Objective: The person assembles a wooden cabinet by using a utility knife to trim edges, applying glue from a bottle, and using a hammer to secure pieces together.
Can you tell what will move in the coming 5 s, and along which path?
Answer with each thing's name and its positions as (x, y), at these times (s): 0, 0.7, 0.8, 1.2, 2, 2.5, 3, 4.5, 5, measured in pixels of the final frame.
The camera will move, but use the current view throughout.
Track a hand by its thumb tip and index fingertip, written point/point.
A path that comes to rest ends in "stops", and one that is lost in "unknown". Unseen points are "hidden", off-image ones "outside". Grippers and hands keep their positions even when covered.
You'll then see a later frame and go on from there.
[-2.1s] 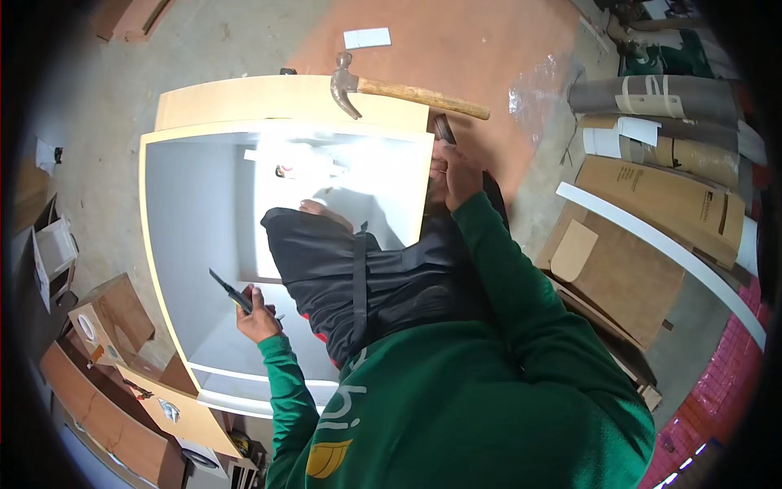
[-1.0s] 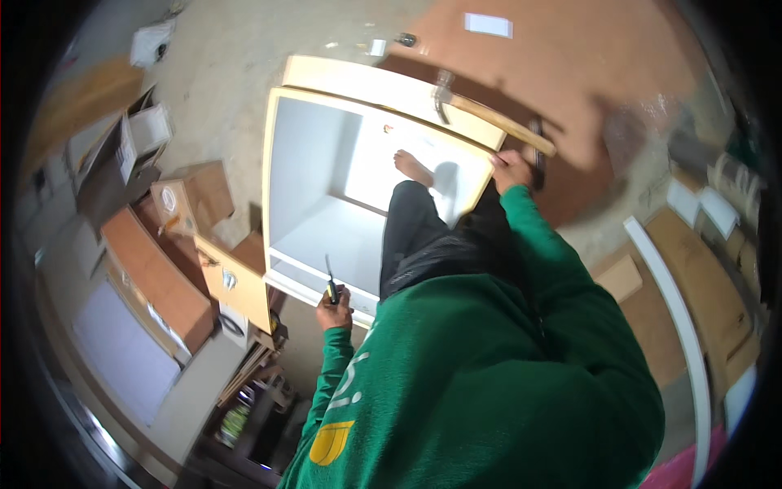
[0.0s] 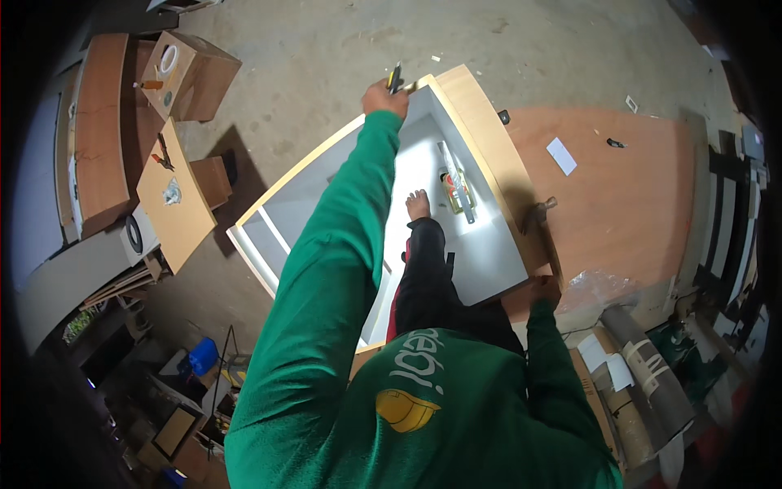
black and yellow utility knife: (395, 79) (423, 70) (425, 71) (428, 69) (420, 70) (398, 72) (312, 261) (353, 414) (403, 455)
left hand: (403, 91)/(399, 85) (422, 85)/(423, 77) (424, 85)/(426, 77) (424, 84)/(425, 77) (424, 83)/(425, 82) (414, 82)/(410, 78) (325, 264)/(320, 265) (365, 411)/(356, 413) (413, 449)/(410, 455)
right hand: (540, 277)/(542, 278) (438, 101)/(442, 84) (439, 102)/(442, 83) (437, 97)/(440, 80) (437, 99)/(434, 94) (461, 72)/(457, 80) (629, 254)/(621, 258) (543, 240)/(551, 232) (537, 238)/(545, 229)

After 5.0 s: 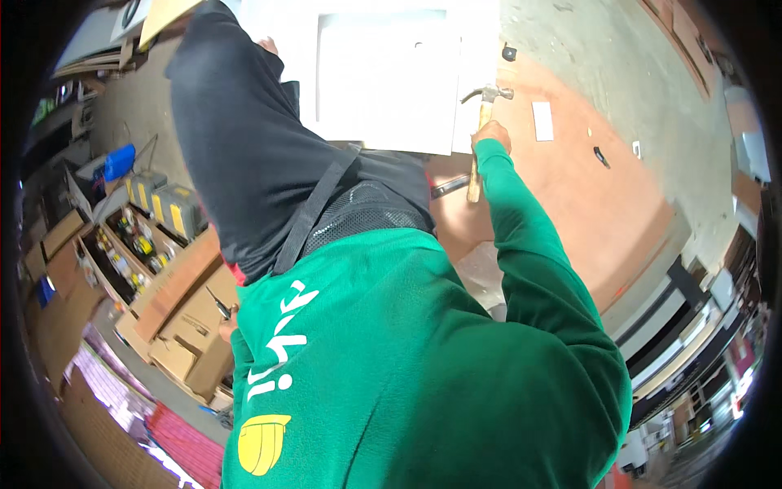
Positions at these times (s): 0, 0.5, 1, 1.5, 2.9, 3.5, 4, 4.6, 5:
black and yellow utility knife: (224, 309) (218, 355) (224, 308) (243, 264) (251, 118) (304, 88) (317, 98) (303, 124) (307, 141)
claw hammer with wooden handle: (484, 127) (488, 132) (504, 123) (527, 194) (190, 197) (211, 198) (238, 188) (252, 205) (267, 222)
left hand: (236, 307)/(231, 314) (220, 343)/(226, 356) (226, 296)/(232, 302) (249, 260)/(248, 264) (268, 143)/(256, 131) (325, 124)/(337, 118) (332, 127)/(349, 123) (303, 144)/(316, 136) (298, 158)/(311, 150)
right hand: (474, 134)/(487, 133) (485, 139)/(498, 142) (495, 119)/(506, 132) (523, 183)/(524, 193) (236, 181)/(241, 165) (271, 189)/(264, 164) (296, 176)/(284, 162) (263, 202)/(266, 147) (258, 209)/(273, 159)

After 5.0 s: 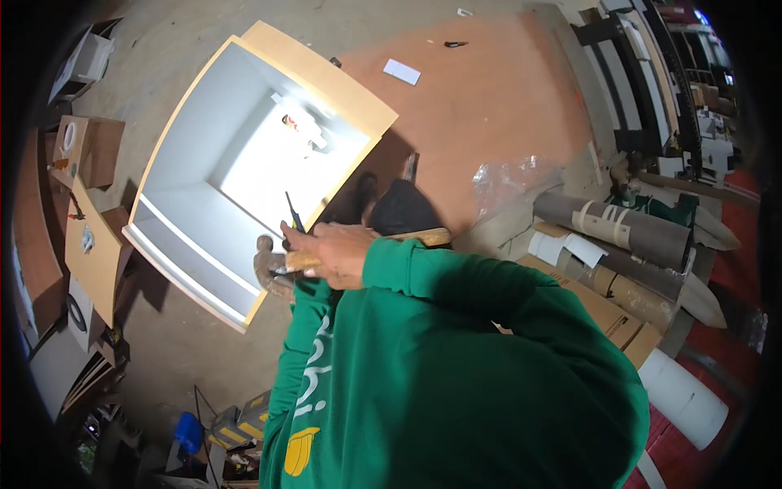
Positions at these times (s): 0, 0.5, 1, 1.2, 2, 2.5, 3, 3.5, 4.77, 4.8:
black and yellow utility knife: (297, 220) (331, 166) (493, 62) (492, 43) outside outside outside outside (251, 49) (251, 50)
claw hammer with wooden handle: (328, 256) (380, 204) (514, 92) (531, 56) outside outside outside outside outside outside
left hand: (303, 236)/(305, 225) (349, 181)/(350, 171) (513, 94)/(526, 84) (518, 75)/(492, 67) outside outside outside outside (250, 44)/(244, 53) (250, 44)/(243, 54)
right hand: (313, 274)/(289, 229) (363, 220)/(337, 163) (518, 100)/(512, 87) (534, 68)/(532, 64) outside outside outside outside outside outside

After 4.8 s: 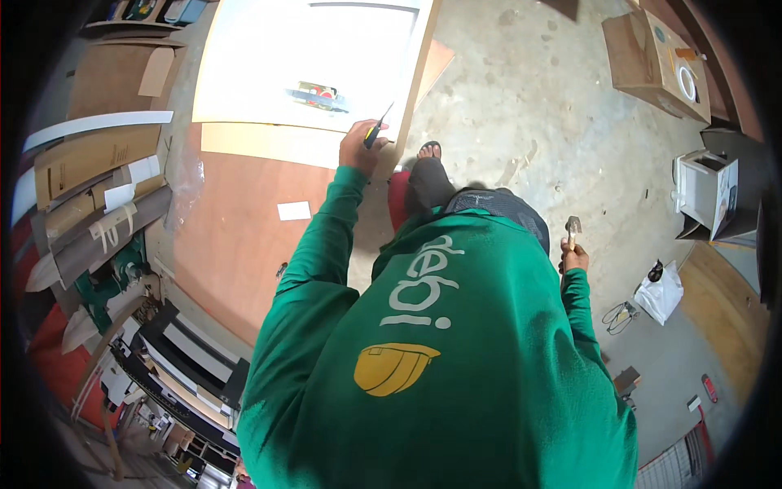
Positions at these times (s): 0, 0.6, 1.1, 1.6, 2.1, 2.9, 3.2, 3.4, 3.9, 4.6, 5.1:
black and yellow utility knife: (374, 133) (375, 121) (381, 119) (377, 123) (395, 126) (391, 130) (417, 97) (474, 51) (505, 22) outside outside
claw hammer with wooden handle: (571, 246) (570, 237) (570, 229) (558, 225) hidden hidden (567, 196) (568, 191) (606, 168) (592, 104) (543, 173)
left hand: (384, 142)/(383, 126) (388, 130)/(384, 128) (391, 132)/(386, 126) (391, 139)/(378, 121) (402, 134)/(390, 125) (403, 134)/(387, 120) (420, 100)/(417, 93) (472, 55)/(470, 46) (507, 30)/(500, 23) (509, 3)/outside outside
right hand: (563, 238)/(564, 248) (561, 232)/(562, 241) (559, 236)/(560, 242) (549, 223)/(550, 230) (550, 255)/(553, 261) (567, 221)/(571, 227) (560, 193)/(561, 200) (560, 197)/(561, 201) (599, 162)/(601, 172) (586, 99)/(586, 108) (525, 167)/(524, 174)

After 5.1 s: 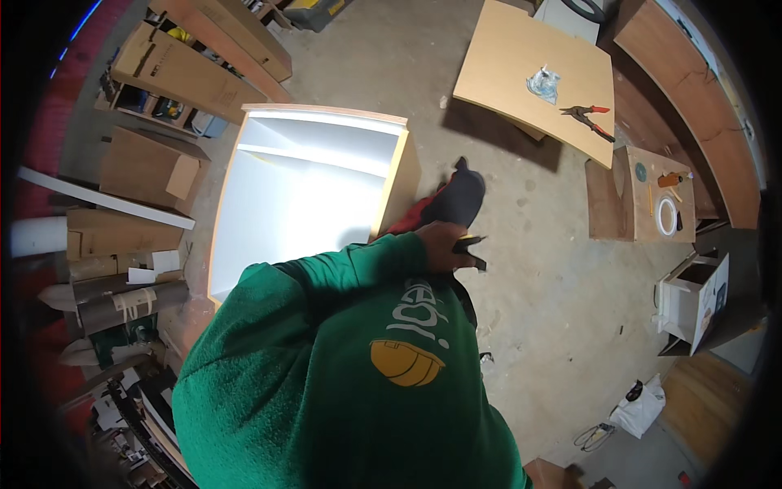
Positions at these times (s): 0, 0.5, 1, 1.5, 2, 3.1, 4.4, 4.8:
black and yellow utility knife: (466, 243) (392, 143) (357, 103) (338, 109) (297, 129) (295, 126) (269, 134) (269, 133)
claw hammer with wooden handle: (485, 359) (450, 327) (462, 305) (516, 307) (506, 259) (480, 318) (507, 103) (507, 103)
left hand: (471, 264)/(461, 250) (390, 152)/(392, 159) (365, 107)/(365, 112) (343, 116)/(331, 101) (302, 130)/(291, 127) (299, 131)/(287, 126) (283, 131)/(267, 133) (281, 132)/(264, 134)
right hand: (469, 355)/(468, 361) (453, 312)/(450, 314) (457, 294)/(456, 301) (512, 298)/(510, 307) (498, 251)/(500, 260) (468, 319)/(469, 318) (452, 125)/(456, 121) (390, 152)/(404, 138)

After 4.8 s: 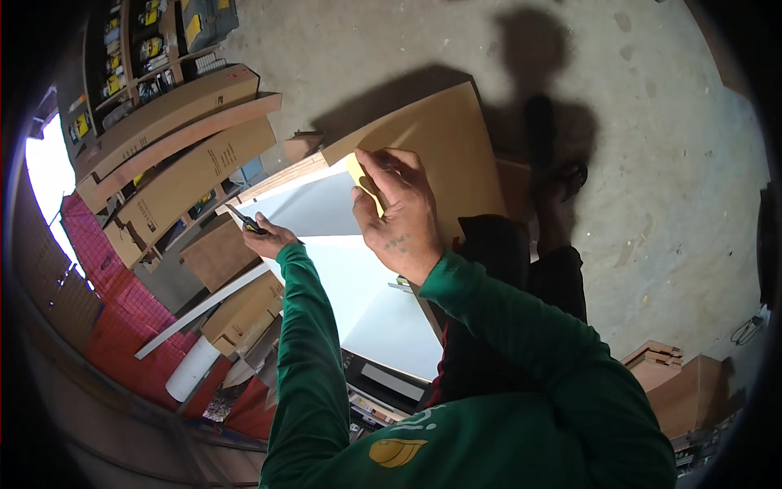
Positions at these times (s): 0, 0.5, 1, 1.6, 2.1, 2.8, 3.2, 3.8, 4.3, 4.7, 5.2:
black and yellow utility knife: (250, 225) (259, 211) (269, 179) (259, 209) (343, 364) (399, 346) (405, 344) (301, 349) (309, 306) (269, 204) (283, 195)
short yellow pencil: hidden hidden hidden hidden hidden hidden hidden (317, 347) (352, 350) (397, 268) (393, 152)
left hand: (257, 214)/(249, 225) (266, 206)/(254, 211) (281, 192)/(272, 188) (265, 209)/(255, 211) (345, 359)/(347, 360) (403, 341)/(407, 346) (411, 341)/(413, 345) (307, 348)/(308, 346) (323, 316)/(327, 310) (281, 211)/(260, 204) (285, 197)/(277, 189)
right hand: (362, 196)/(361, 153) (373, 157)/(376, 147) (410, 105)/(414, 99) (465, 95)/(471, 86) (423, 150)/(424, 125) (410, 139)/(410, 114) (413, 159)/(414, 133) (329, 334)/(337, 328) (360, 356)/(351, 348) (394, 276)/(405, 263) (395, 165)/(402, 152)

